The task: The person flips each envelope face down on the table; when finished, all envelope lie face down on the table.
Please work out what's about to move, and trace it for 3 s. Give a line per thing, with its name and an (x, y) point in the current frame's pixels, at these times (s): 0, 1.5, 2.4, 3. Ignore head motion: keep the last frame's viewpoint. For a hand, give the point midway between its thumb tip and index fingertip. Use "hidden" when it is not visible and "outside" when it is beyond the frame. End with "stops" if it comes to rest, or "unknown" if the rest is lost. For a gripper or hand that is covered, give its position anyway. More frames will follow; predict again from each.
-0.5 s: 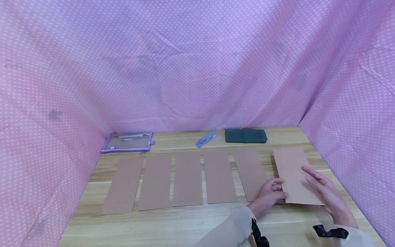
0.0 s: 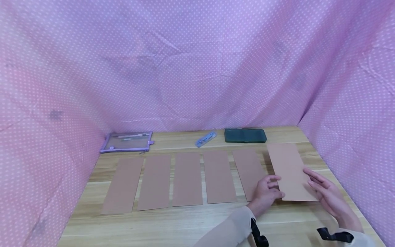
left hand: (285, 190) (278, 180) (280, 181) unknown

